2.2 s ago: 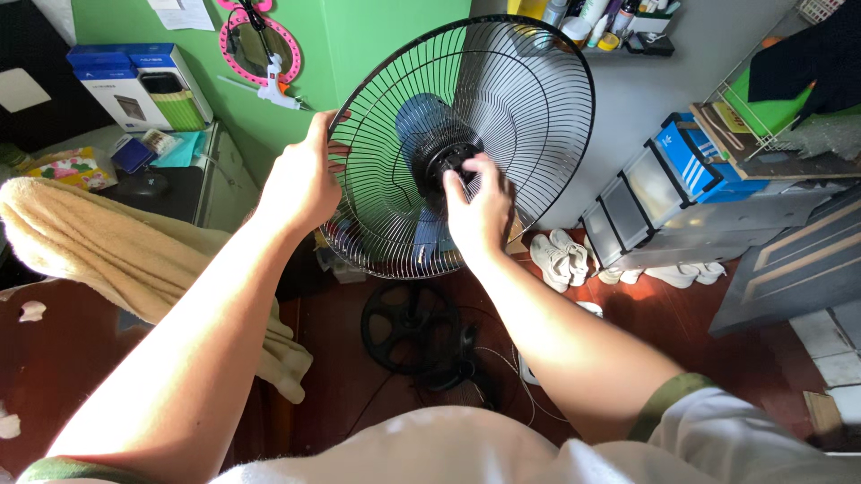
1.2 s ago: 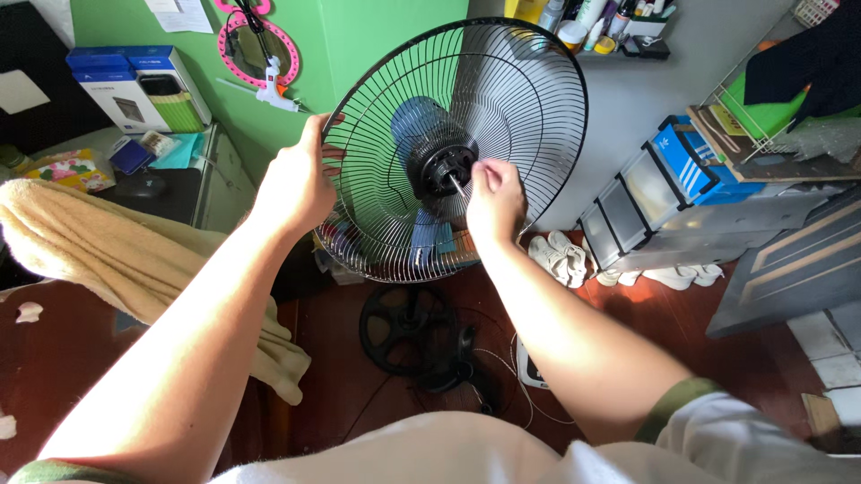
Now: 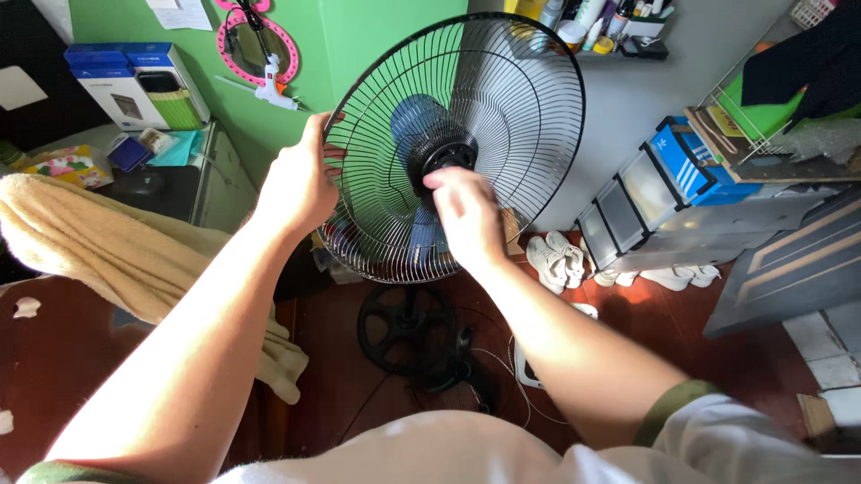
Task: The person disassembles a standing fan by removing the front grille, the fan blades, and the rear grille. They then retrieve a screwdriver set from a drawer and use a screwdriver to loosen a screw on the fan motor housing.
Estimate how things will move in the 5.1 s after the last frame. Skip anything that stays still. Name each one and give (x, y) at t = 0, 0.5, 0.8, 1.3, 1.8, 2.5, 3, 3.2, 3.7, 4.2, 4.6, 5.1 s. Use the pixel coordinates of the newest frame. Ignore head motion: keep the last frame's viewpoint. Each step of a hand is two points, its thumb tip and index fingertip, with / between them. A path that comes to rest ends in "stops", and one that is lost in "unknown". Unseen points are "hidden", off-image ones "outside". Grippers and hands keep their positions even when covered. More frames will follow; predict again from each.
black wire rear fan grille: (449, 156) (450, 155) (454, 158) (454, 168) (473, 188) (495, 200) (514, 303) (506, 320) (483, 353) (481, 361) (462, 354) (462, 354)
black plastic grille lock nut: (449, 167) (452, 171) (474, 202) (490, 219) (533, 198) (616, 205) (606, 311) (576, 328) (507, 376) (494, 382) (491, 375) hidden
left hand: (322, 174)/(337, 117) (324, 174)/(337, 119) (345, 161)/(346, 129) (343, 129)/(349, 129) (335, 177)/(350, 176) (358, 168)/(372, 164) (451, 258)/(450, 239) (459, 285)/(450, 261) (442, 343)/(437, 335) (439, 362)/(435, 361) (439, 367)/(422, 365) (440, 333)/(435, 332)
right hand: (436, 190)/(435, 177) (457, 157)/(452, 175) (486, 175)/(473, 196) (482, 210)/(480, 197) (542, 191)/(545, 175) (622, 203)/(622, 186) (609, 310)/(614, 300) (580, 326)/(582, 316) (514, 374)/(517, 371) (496, 384)/(497, 380) (497, 376)/(503, 372) (495, 350)/(491, 347)

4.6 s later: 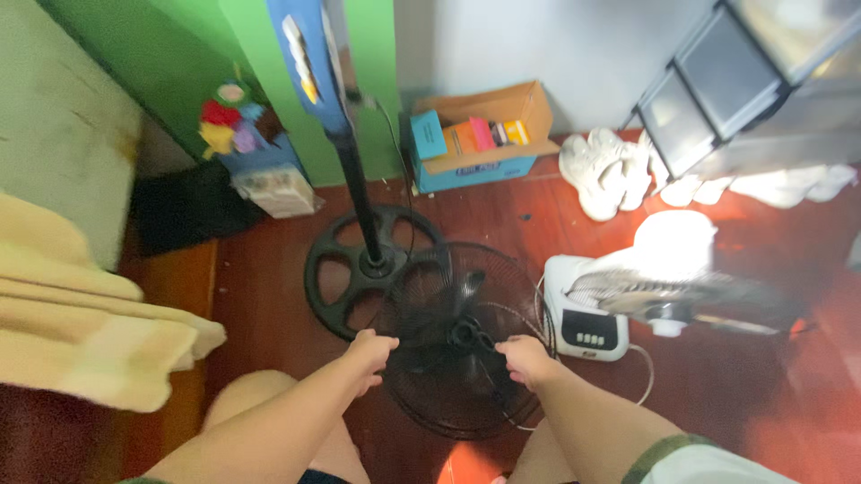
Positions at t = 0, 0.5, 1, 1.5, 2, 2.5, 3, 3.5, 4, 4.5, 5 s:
left hand: (394, 342)/(370, 336) (309, 295)/(321, 288) outside/(202, 100) unknown
right hand: (497, 347)/(506, 340) (481, 330)/(476, 317) unknown

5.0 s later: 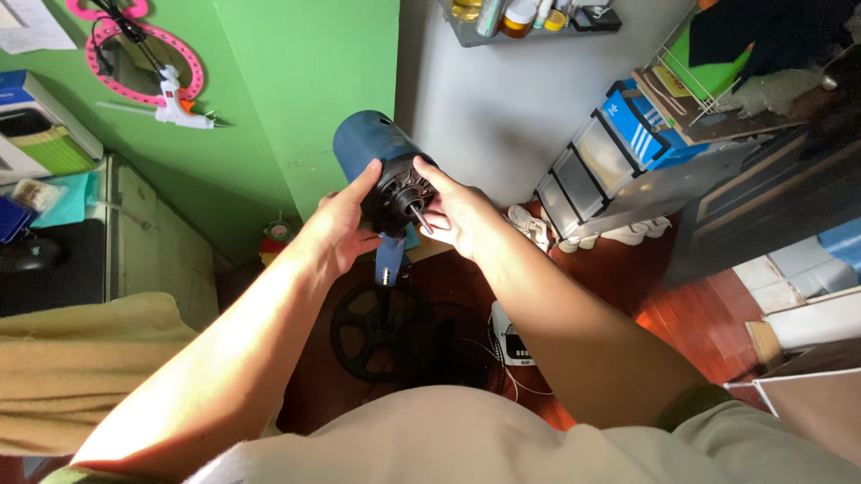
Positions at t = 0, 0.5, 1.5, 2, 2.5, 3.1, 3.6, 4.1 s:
wooden desk drawer: (132, 226) (132, 226) hidden hidden (58, 216) (86, 238) (133, 215) (98, 214)
left hand: (372, 161)/(364, 189) (365, 178)/(357, 201) (211, 225)/(228, 226) (82, 204)/(97, 203) (53, 307)/(59, 298) (77, 304)/(77, 296) (80, 301)/(83, 293) (101, 298)/(100, 290)
right hand: (418, 159)/(417, 187) (401, 159)/(418, 172) (308, 159)/(309, 137) (148, 210)/(148, 199) (72, 232)/(105, 260) (97, 229)/(100, 261) (173, 214)/(160, 226) (151, 225)/(158, 210)

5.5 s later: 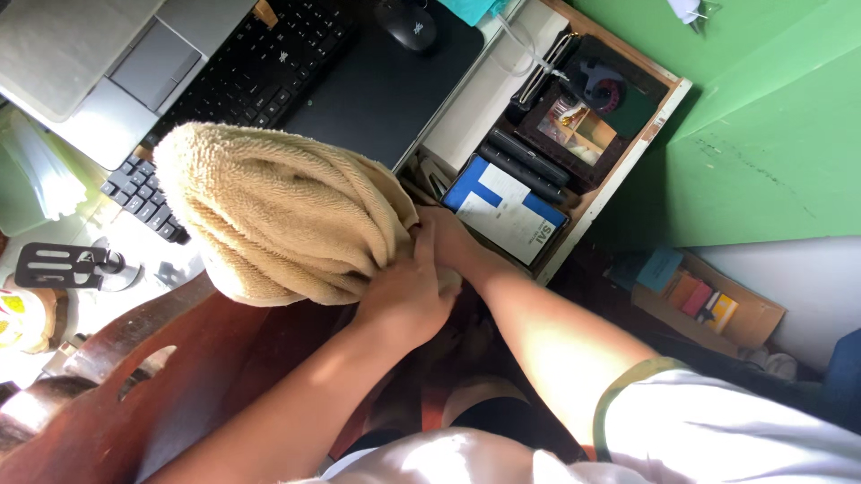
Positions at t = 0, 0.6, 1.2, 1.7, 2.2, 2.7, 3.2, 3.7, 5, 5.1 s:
dark gray screwdriver case sleeve: hidden hidden hidden hidden (411, 168) (461, 204) (783, 426) outside outside outside
left hand: (453, 292)/(419, 221) (461, 273)/(422, 223) (453, 267)/(422, 226) (447, 263)/(426, 230) (461, 293)/(437, 256) (478, 279)/(461, 245) (829, 354)/outside outside unknown
right hand: (411, 231)/(406, 226) (401, 184)/(402, 182) (400, 186)/(404, 176) (387, 180)/(392, 162) (410, 189)/(414, 182) (470, 203)/(486, 200) outside/(776, 443) outside outside outside

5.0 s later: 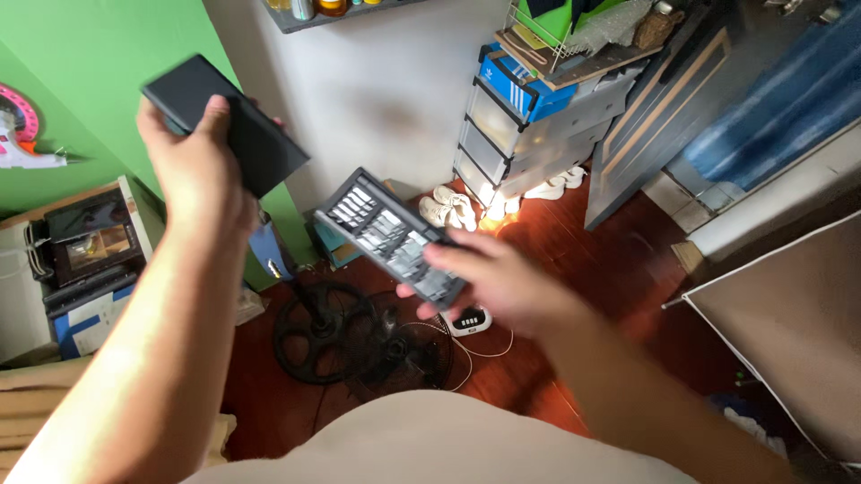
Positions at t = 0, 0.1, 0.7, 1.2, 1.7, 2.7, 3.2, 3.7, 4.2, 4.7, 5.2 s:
dark gray screwdriver case sleeve: (226, 125) (269, 161) (356, 294) (355, 278) hidden hidden hidden hidden hidden hidden hidden
screwdriver bit tray: (393, 239) (416, 228) (364, 255) (350, 248) (345, 284) (349, 316) (352, 312) (331, 315) (238, 313) (131, 301) (135, 296)
slim gray screwdriver: (408, 219) (421, 197) (347, 240) (333, 227) (334, 267) (336, 294) (342, 290) (331, 331) (254, 260) (267, 221) (248, 237)
left hand: (228, 92)/(187, 82) (264, 134)/(249, 115) (390, 257)/(400, 229) (379, 254)/(360, 215) (380, 295)/(306, 194) (380, 322)/(344, 234) (381, 325)/(345, 230) (325, 286)/(314, 235) (236, 304)/(215, 261) (126, 288)/(121, 293) (135, 307)/(106, 302)
right hand: (434, 252)/(410, 254) (454, 228)/(433, 224) (358, 227)/(327, 177) (346, 209)/(328, 190) (332, 232)/(340, 227) (343, 260)/(349, 254) (350, 249)/(357, 252) (324, 275)/(345, 283) (262, 205)/(263, 213) (290, 177)/(286, 193) (268, 190)/(271, 203)

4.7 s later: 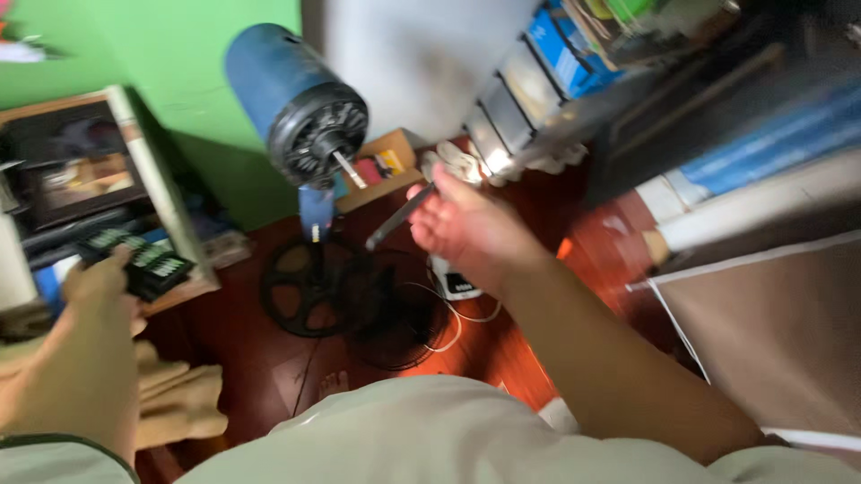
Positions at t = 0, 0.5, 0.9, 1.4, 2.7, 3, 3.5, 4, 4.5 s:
dark gray screwdriver case sleeve: hidden hidden (105, 253) (71, 271) stops
screwdriver bit tray: (139, 262) (135, 252) (121, 249) stops
slim gray screwdriver: (401, 215) (381, 234) (351, 247) (386, 228) (337, 160) (340, 161) (343, 164) (341, 156) (354, 161)
left hand: (125, 243)/(115, 247) (130, 264)/(89, 254) (135, 260)/(82, 240) (396, 245)/(387, 233) (254, 88)/(292, 125) (267, 89)/(297, 122) (269, 91)/(299, 124) stops
right hand: (441, 166)/(424, 182) (413, 180)/(410, 194) (375, 186)/(369, 196) (395, 195)/(387, 197) (359, 162)/(339, 185) (359, 164)/(338, 189) (359, 162)/(332, 173) (347, 148)/(333, 176) (369, 146)/(348, 185)

